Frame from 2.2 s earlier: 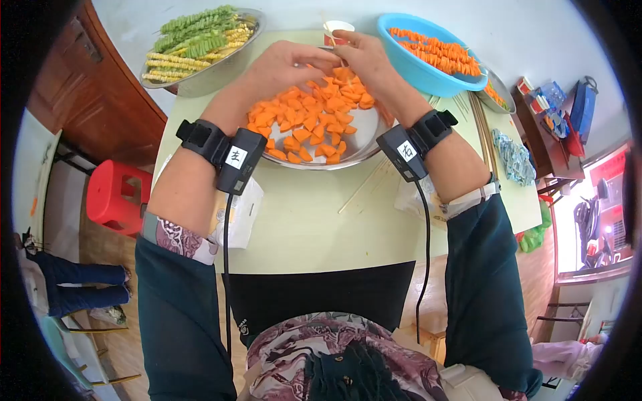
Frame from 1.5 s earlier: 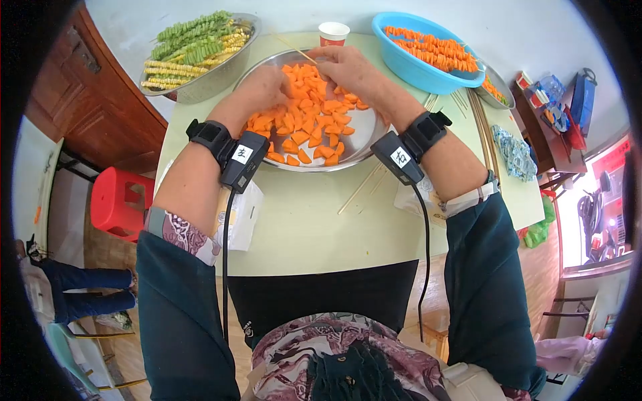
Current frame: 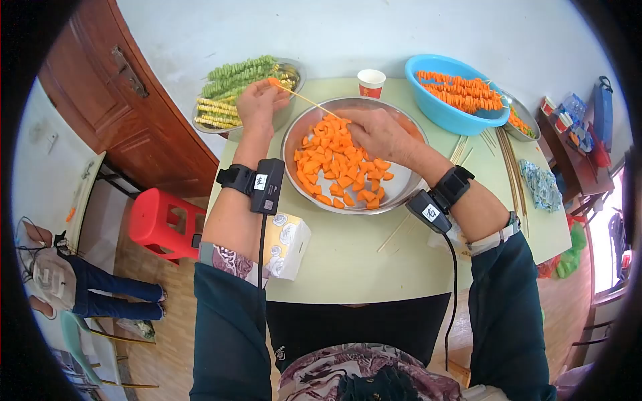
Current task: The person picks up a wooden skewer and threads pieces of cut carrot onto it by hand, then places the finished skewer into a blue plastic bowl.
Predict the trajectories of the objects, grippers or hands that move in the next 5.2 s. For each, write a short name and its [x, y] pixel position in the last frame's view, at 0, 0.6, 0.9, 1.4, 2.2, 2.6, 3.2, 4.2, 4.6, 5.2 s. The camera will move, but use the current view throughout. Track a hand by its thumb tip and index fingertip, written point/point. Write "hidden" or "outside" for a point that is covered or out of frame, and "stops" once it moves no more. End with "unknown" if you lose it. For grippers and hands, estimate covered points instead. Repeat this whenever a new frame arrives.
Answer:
wooden skewer: [319, 106] [325, 111] [326, 113] [326, 110] [327, 108] [326, 111] [329, 107] [336, 110] [341, 109] [345, 107]
cut carrot piece: [273, 81] [281, 84] [282, 85] [282, 85] [286, 84] [287, 84] [291, 85] [298, 86] [329, 97] [337, 97]
left hand: [274, 86]/[274, 82] [282, 87]/[282, 84] [280, 90]/[282, 85] [284, 88]/[281, 84] [283, 89]/[283, 82] [284, 89]/[283, 81] [288, 90]/[286, 82] [295, 92]/[295, 84] [324, 103]/[327, 97] [334, 103]/[335, 97]
right hand: [353, 127]/[339, 116] [353, 130]/[339, 119] [353, 133]/[341, 123] [354, 129]/[343, 117] [358, 129]/[355, 127] [352, 127]/[334, 122] [360, 126]/[352, 120] [355, 127]/[342, 123] stops

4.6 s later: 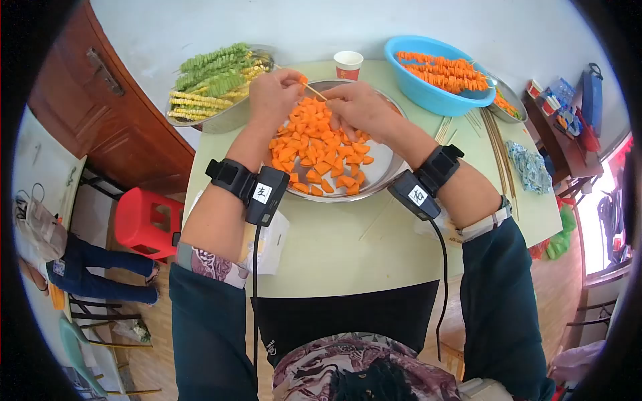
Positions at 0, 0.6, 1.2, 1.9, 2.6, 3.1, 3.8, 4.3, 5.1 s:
wooden skewer: [315, 91] [320, 89] [311, 93] [314, 90] [313, 72] [299, 66] [278, 74] [292, 76] [296, 87]
cut carrot piece: [303, 80] [312, 79] [286, 76] [292, 75] [328, 82] [330, 83] [319, 87] [329, 113] hidden
cut carrot piece: hidden hidden hidden [325, 98] [333, 89] [335, 87] [326, 90] [336, 118] hidden
left hand: [298, 87]/[301, 80] [308, 86]/[309, 80] [281, 82]/[282, 75] [288, 81]/[292, 75] [318, 87]/[322, 81] [320, 87]/[325, 81] [272, 59]/[273, 63] [293, 63]/[294, 67] [289, 68]/[289, 78]
right hand: [334, 105]/[319, 105] [321, 102]/[319, 106] [322, 116]/[323, 101] [322, 107]/[331, 98] [320, 98]/[326, 78] [322, 92]/[321, 80] [318, 89]/[309, 99] [319, 89]/[308, 106] [318, 111]/[303, 110]

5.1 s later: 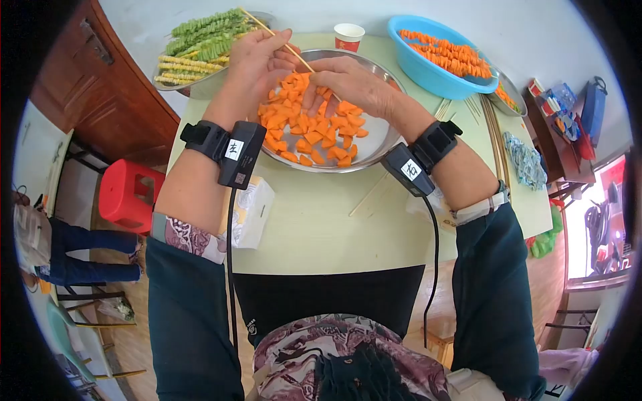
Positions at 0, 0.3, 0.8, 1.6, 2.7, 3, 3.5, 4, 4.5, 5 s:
wooden skewer: [293, 50] [299, 49] [314, 46] [329, 41] [305, 47] [295, 49] [289, 52] [288, 51] [290, 50] [294, 49]
cut carrot piece: hidden hidden hidden [305, 104] [279, 44] [245, 31] [234, 30] [235, 29] [238, 30] [244, 30]
left hand: [288, 31]/[287, 41] [298, 33]/[296, 40] [288, 98]/[290, 93] [299, 108]/[307, 95] [274, 39]/[279, 39] [243, 32]/[244, 26] [234, 33]/[234, 28] [234, 34]/[234, 27] [234, 33]/[235, 28] [239, 35]/[239, 28]
right hand: [315, 75]/[298, 75] [317, 69]/[303, 74] [328, 62]/[315, 54] [342, 56]/[334, 54] [332, 64]/[317, 55] [329, 68]/[312, 59] stops

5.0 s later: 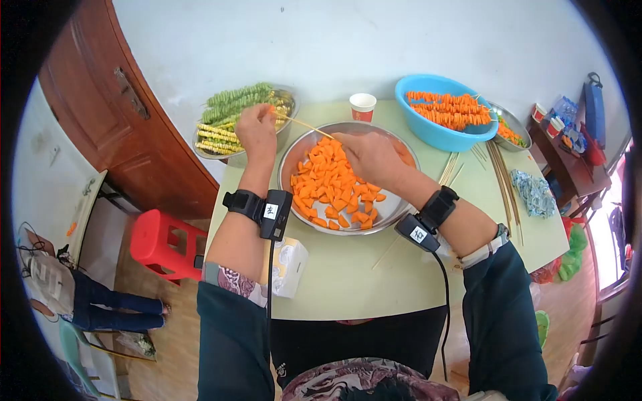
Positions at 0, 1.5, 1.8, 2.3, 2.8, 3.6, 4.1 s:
wooden skewer: [317, 130] [322, 131] [327, 130] [336, 128] [321, 127] [334, 130] [345, 128]
cut carrot piece: [273, 109] [300, 115] [310, 117] [330, 121] [304, 115] [302, 114] [323, 119]
left hand: [270, 114]/[268, 107] [296, 118]/[298, 112] [308, 121]/[308, 115] [325, 124]/[325, 116] [300, 118]/[301, 113] [299, 115]/[300, 109] [319, 121]/[320, 115]
right hand: [348, 149]/[335, 140] [343, 147]/[335, 137] [351, 148]/[344, 140] [340, 139]/[340, 129] [334, 150]/[337, 131] [341, 138]/[337, 149] [350, 129]/[344, 139]

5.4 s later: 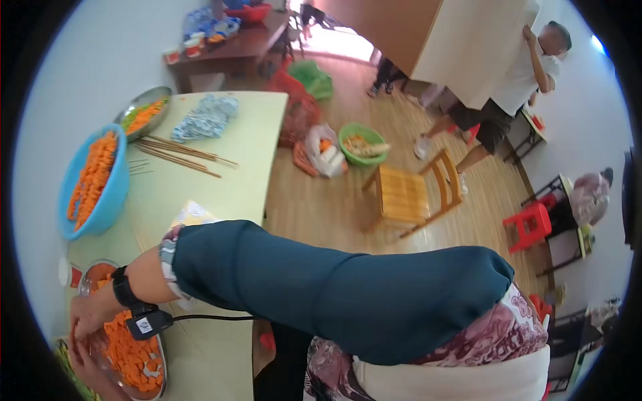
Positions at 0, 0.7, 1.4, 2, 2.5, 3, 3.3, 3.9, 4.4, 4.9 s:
wooden skewer: hidden hidden hidden hidden [88, 338] [82, 332] [79, 328] [88, 330] hidden hidden

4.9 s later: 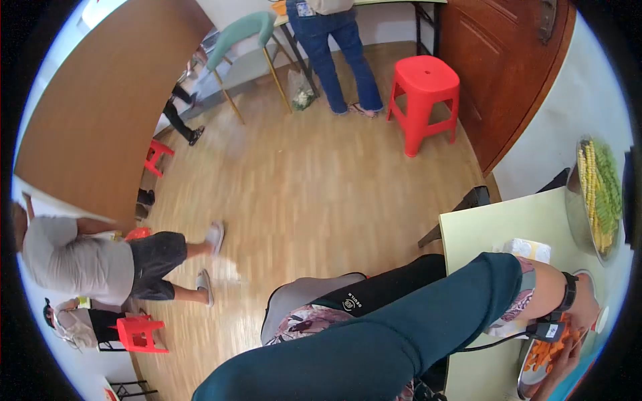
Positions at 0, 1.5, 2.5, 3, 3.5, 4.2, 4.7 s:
left hand: [572, 329]/[574, 325] [567, 342]/[570, 337] [569, 344]/[575, 331] [565, 342]/[572, 333] stops

